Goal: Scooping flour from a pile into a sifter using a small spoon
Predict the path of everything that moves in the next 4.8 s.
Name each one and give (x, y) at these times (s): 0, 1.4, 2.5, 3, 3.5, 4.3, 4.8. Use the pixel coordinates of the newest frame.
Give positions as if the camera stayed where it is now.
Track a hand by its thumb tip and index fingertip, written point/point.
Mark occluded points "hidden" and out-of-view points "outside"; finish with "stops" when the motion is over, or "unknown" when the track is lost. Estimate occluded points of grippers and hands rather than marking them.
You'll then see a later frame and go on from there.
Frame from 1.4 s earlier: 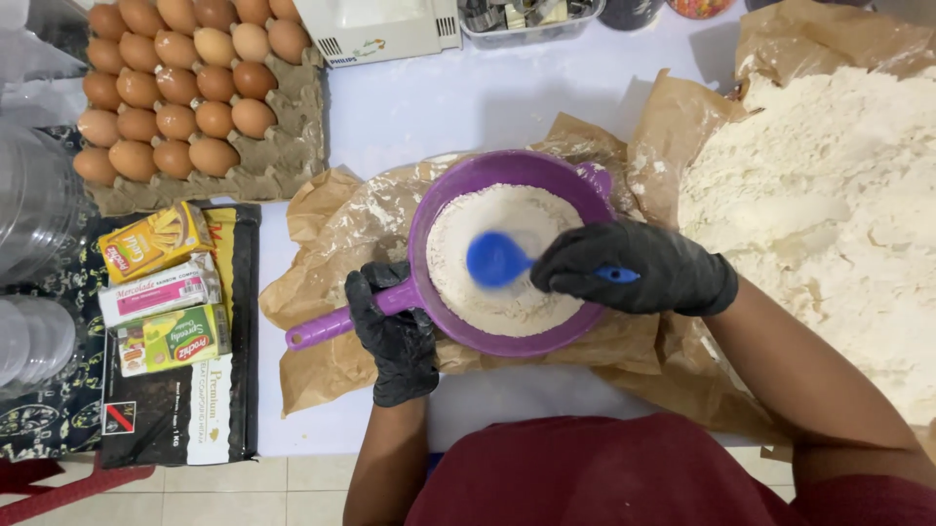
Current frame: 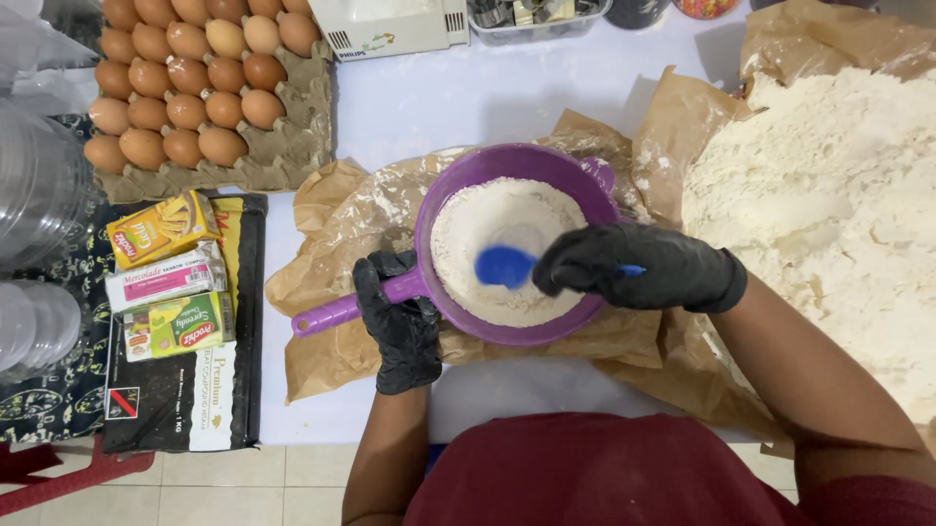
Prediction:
small blue plastic spoon: (529, 267) (543, 261) (533, 214) (507, 231) (490, 260) (499, 252) (537, 271)
right hand: (562, 298)/(533, 269) (592, 333)/(548, 291) (552, 296)/(520, 259) (538, 298)/(506, 269) (534, 314)/(497, 271) (527, 290)/(502, 252) (571, 304)/(542, 266)

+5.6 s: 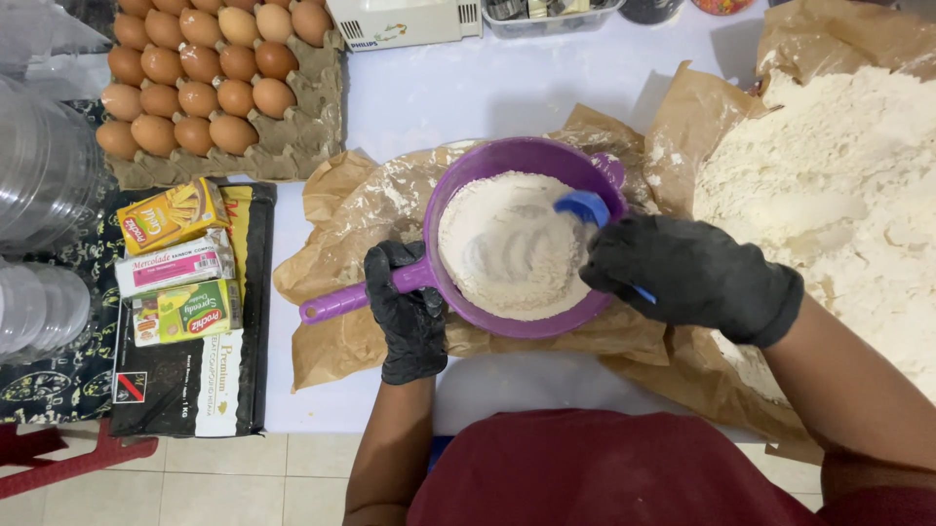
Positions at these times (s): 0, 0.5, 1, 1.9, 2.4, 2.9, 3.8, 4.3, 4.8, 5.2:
small blue plastic spoon: (601, 221) (573, 204) (600, 247) (540, 229) (502, 214) (534, 281) (537, 267) (534, 268) (564, 225) (558, 231)
right hand: (599, 286)/(583, 265) (596, 275)/(563, 258) (592, 296)/(613, 295) (565, 293)/(538, 270) (504, 291)/(485, 268) (572, 352)/(541, 342) (583, 282)/(560, 302) (569, 288)/(540, 276) (603, 253)/(574, 227) (591, 263)/(566, 240)

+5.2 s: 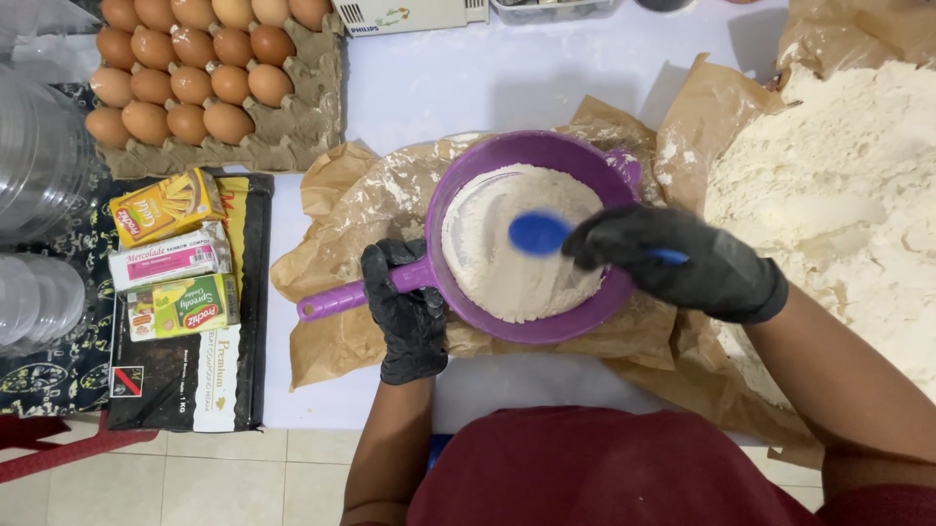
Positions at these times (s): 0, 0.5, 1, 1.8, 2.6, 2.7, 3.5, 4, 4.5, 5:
small blue plastic spoon: (565, 237) (557, 264) (571, 212) (576, 274) (609, 234) (608, 244) (581, 279) (582, 216) (536, 268) (552, 215)
right hand: (598, 272)/(572, 246) (590, 294)/(560, 273) (591, 256)/(570, 239) (618, 293)/(581, 291) (653, 263)/(616, 244) (634, 271)/(606, 263) (643, 304)/(589, 286) (592, 279)/(568, 246) (565, 325)/(544, 311) (569, 278)/(544, 253)

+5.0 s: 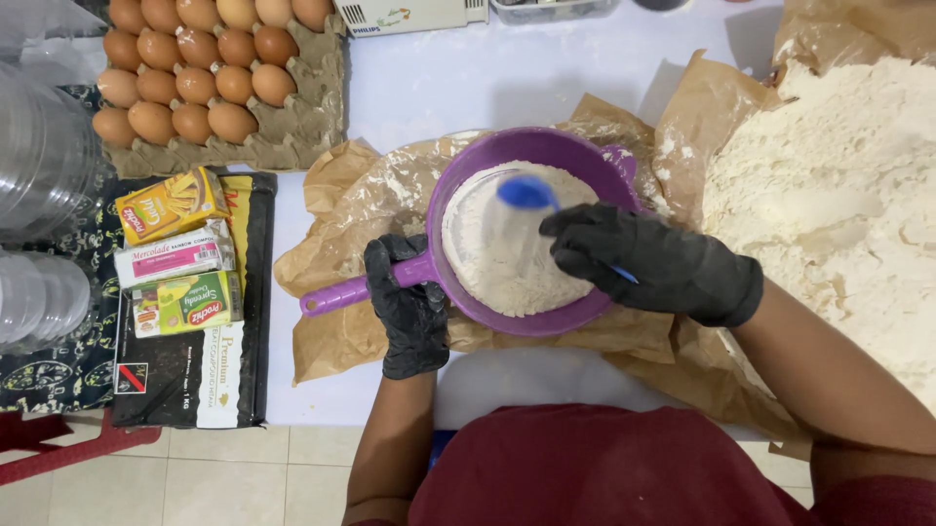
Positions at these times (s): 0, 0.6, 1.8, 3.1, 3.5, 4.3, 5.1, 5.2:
small blue plastic spoon: (551, 206) (522, 246) (516, 196) (556, 219) (558, 226) (542, 274) (577, 188) (577, 186)
right hand: (568, 268)/(544, 244) (548, 299)/(525, 286) (525, 262)/(503, 235) (579, 259)/(549, 246) (586, 284)/(556, 260) (525, 283)/(517, 270) (628, 120)/(598, 118) (616, 132)/(591, 116)

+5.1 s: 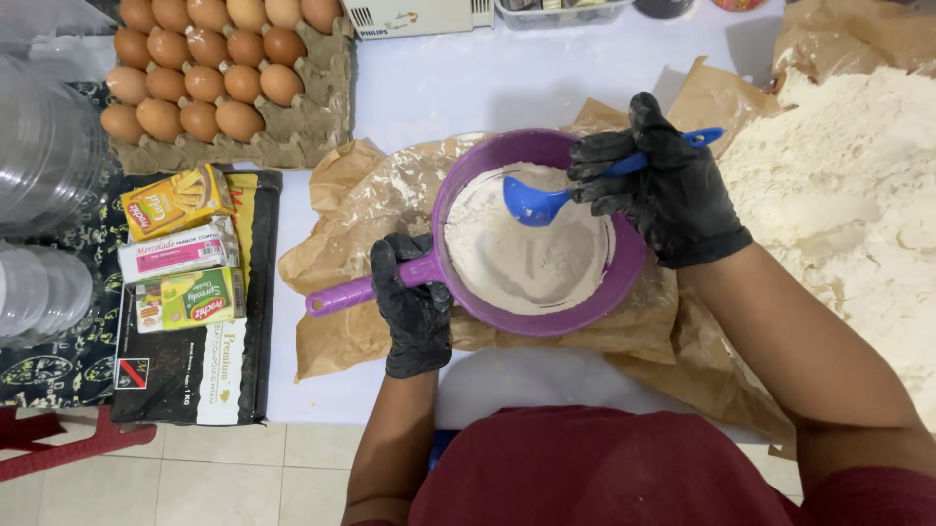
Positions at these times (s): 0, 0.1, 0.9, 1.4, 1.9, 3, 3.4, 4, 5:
small blue plastic spoon: (582, 187) (582, 185) (561, 196) (534, 257) (561, 209) (521, 234) (527, 208) (536, 283) (538, 221)
right hand: (634, 121)/(604, 118) (622, 132)/(597, 116) (585, 206)/(572, 174) (553, 257)/(539, 237) (565, 277)/(545, 265) (543, 287)/(522, 257) (532, 281)/(517, 245) (558, 326)/(549, 326) (553, 291)/(525, 255)

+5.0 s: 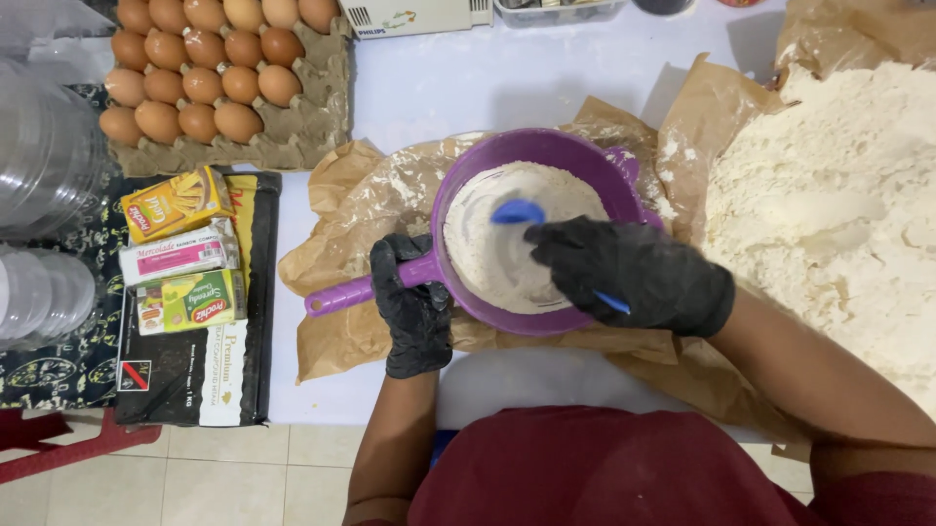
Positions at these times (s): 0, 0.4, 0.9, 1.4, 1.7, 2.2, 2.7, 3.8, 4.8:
small blue plastic spoon: (541, 224) (563, 212) (552, 259) (540, 263) (556, 237) (545, 266) (580, 224) (536, 260) (577, 197)
left hand: (382, 252)/(404, 253) (375, 250)/(403, 252) (381, 250)/(405, 252) (379, 252)/(405, 253) (377, 253)/(402, 253) (377, 252)/(401, 253) (404, 258)/(415, 256) (373, 250)/(400, 254) (377, 249)/(402, 252)
right hand: (557, 294)/(528, 258) (598, 333)/(575, 301) (584, 329)/(564, 302) (551, 312)/(532, 288) (555, 277)/(551, 265) (573, 303)/(539, 284) (575, 291)/(545, 261) (556, 319)/(524, 280) (575, 300)/(547, 266)

